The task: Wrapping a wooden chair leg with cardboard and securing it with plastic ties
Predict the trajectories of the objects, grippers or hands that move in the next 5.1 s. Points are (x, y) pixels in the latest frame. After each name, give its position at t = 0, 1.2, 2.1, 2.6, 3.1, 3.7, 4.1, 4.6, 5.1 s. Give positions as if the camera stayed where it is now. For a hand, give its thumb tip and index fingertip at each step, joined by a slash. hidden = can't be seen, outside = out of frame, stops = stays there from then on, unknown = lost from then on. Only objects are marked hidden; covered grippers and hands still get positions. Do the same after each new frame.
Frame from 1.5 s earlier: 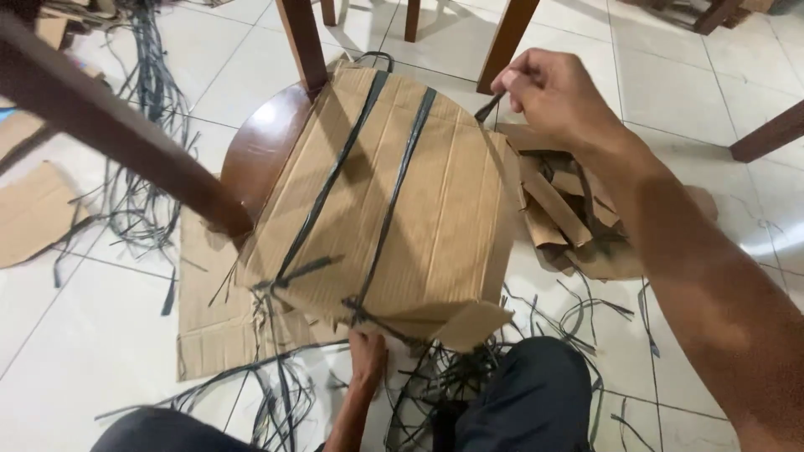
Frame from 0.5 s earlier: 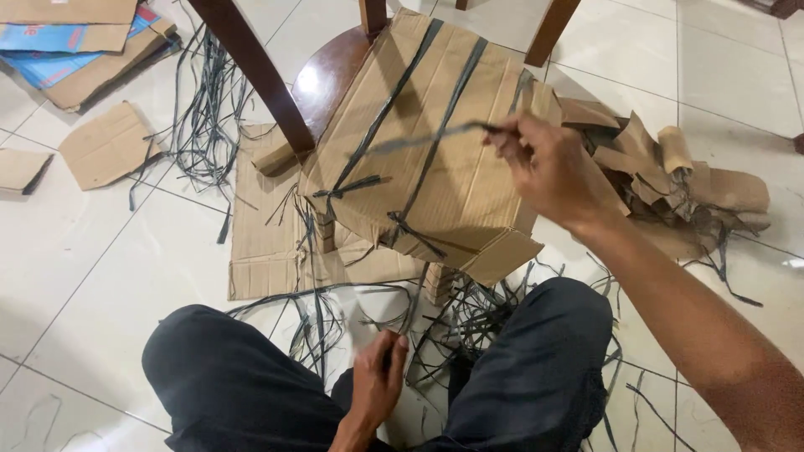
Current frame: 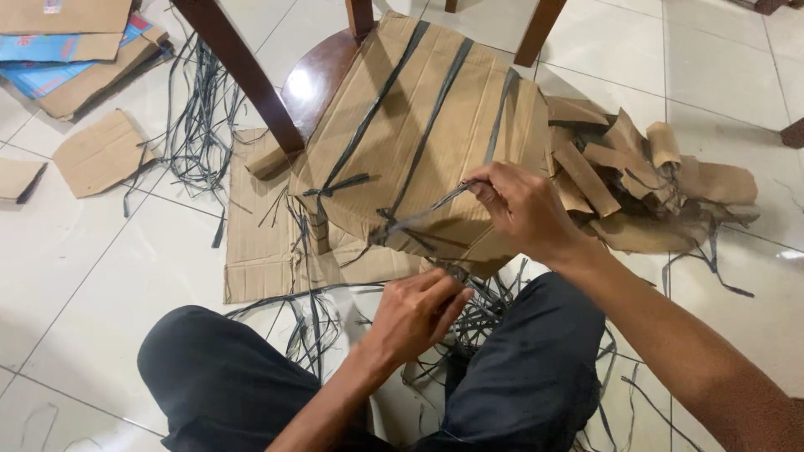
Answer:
black plastic tie: (484, 169) (465, 190) (466, 200) (469, 196) (470, 199) (465, 196) (466, 198) (472, 196) (474, 191)
left hand: (463, 286)/(452, 296) (428, 216)/(448, 208) (431, 239)/(446, 236) (436, 227)/(434, 221) (432, 258)/(426, 262) (414, 253)/(430, 273) (427, 260)/(436, 283) (426, 258)/(434, 280) (415, 223)/(434, 225)
right hand: (469, 183)/(465, 184) (447, 213)/(450, 232) (451, 226)/(452, 221) (459, 222)/(448, 219) (481, 191)/(486, 196) (461, 175)/(457, 205) (467, 165)/(464, 193) (470, 237)/(472, 217) (451, 243)/(442, 232)

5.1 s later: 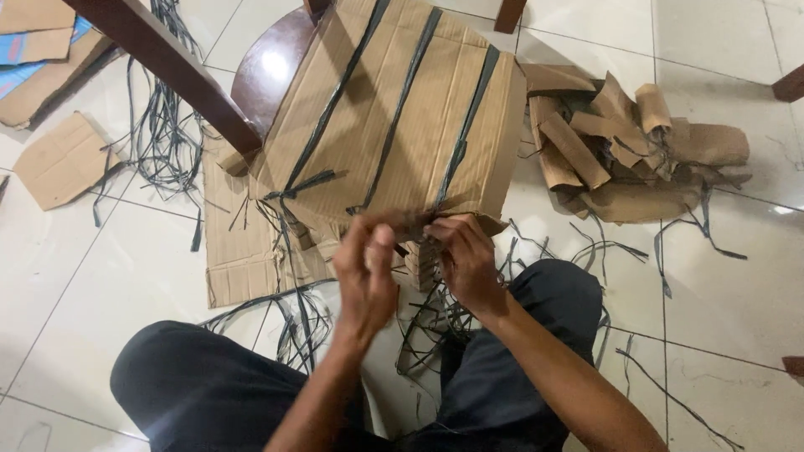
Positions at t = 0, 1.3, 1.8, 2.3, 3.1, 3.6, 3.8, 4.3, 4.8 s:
left hand: (383, 226)/(405, 226) (442, 220)/(437, 206) (436, 210)/(437, 209) (444, 212)/(431, 214) (440, 216)/(434, 212) (436, 216)/(428, 209) (435, 217)/(427, 209) (429, 215)/(432, 209) (428, 218)/(419, 219)
right hand: (428, 241)/(418, 230) (437, 236)/(437, 236) (451, 228)/(449, 229) (456, 224)/(452, 229) (458, 221)/(455, 225) (453, 220)/(451, 219) (448, 224)/(448, 219) (440, 231)/(438, 230) (442, 234)/(439, 232)

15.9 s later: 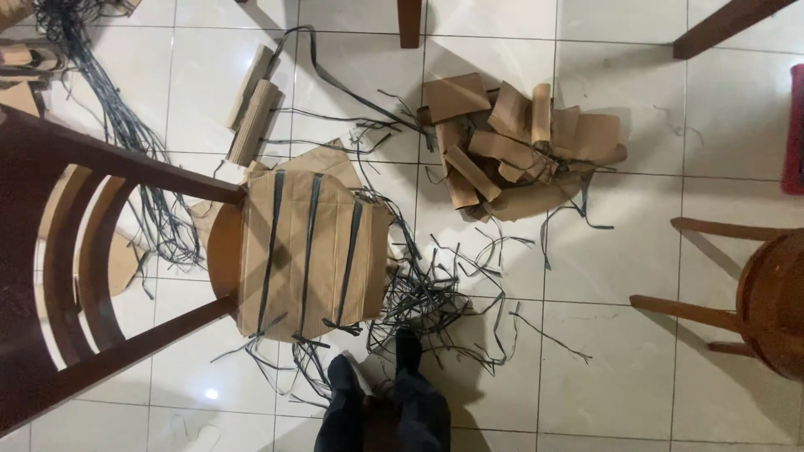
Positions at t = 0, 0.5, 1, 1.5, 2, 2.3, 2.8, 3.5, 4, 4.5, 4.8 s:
wooden chair with cardboard-wrapped seat: (291, 254) (291, 254) (291, 254) (291, 254) (291, 254) (291, 254) (291, 254) (294, 267) (284, 236) (257, 236) (254, 276)

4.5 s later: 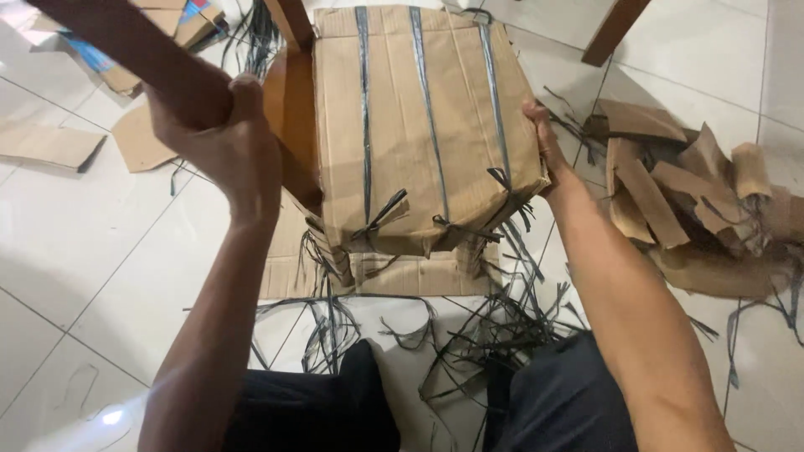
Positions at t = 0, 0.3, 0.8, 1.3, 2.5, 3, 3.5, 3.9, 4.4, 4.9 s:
wooden chair with cardboard-wrapped seat: (404, 126) (402, 131) (401, 134) (427, 122) (372, 143) (469, 90) (379, 109) (426, 121) (392, 113) (445, 118)
folded cardboard strip: (331, 156) (331, 156) (331, 156) (331, 156) (331, 156) (323, 138) (323, 140) (272, 179) (388, 323) (597, 285)
left hand: (240, 83)/(208, 75) (229, 88)/(205, 72) (204, 85)/(177, 69) (270, 80)/(246, 71) (292, 219)/(283, 214) (332, 167)/(319, 162) (324, 168)/(323, 164) (258, 174)/(257, 172) (356, 303)/(373, 300) (473, 225)/(501, 186)
right hand: (534, 104)/(515, 105) (591, 120)/(577, 136) (466, 213)/(470, 186) (489, 186)/(484, 159) (403, 244)/(403, 180) (544, 163)/(557, 143) (429, 219)/(432, 172) (410, 207)/(438, 162) (437, 342)/(430, 263) (567, 286)/(578, 254)

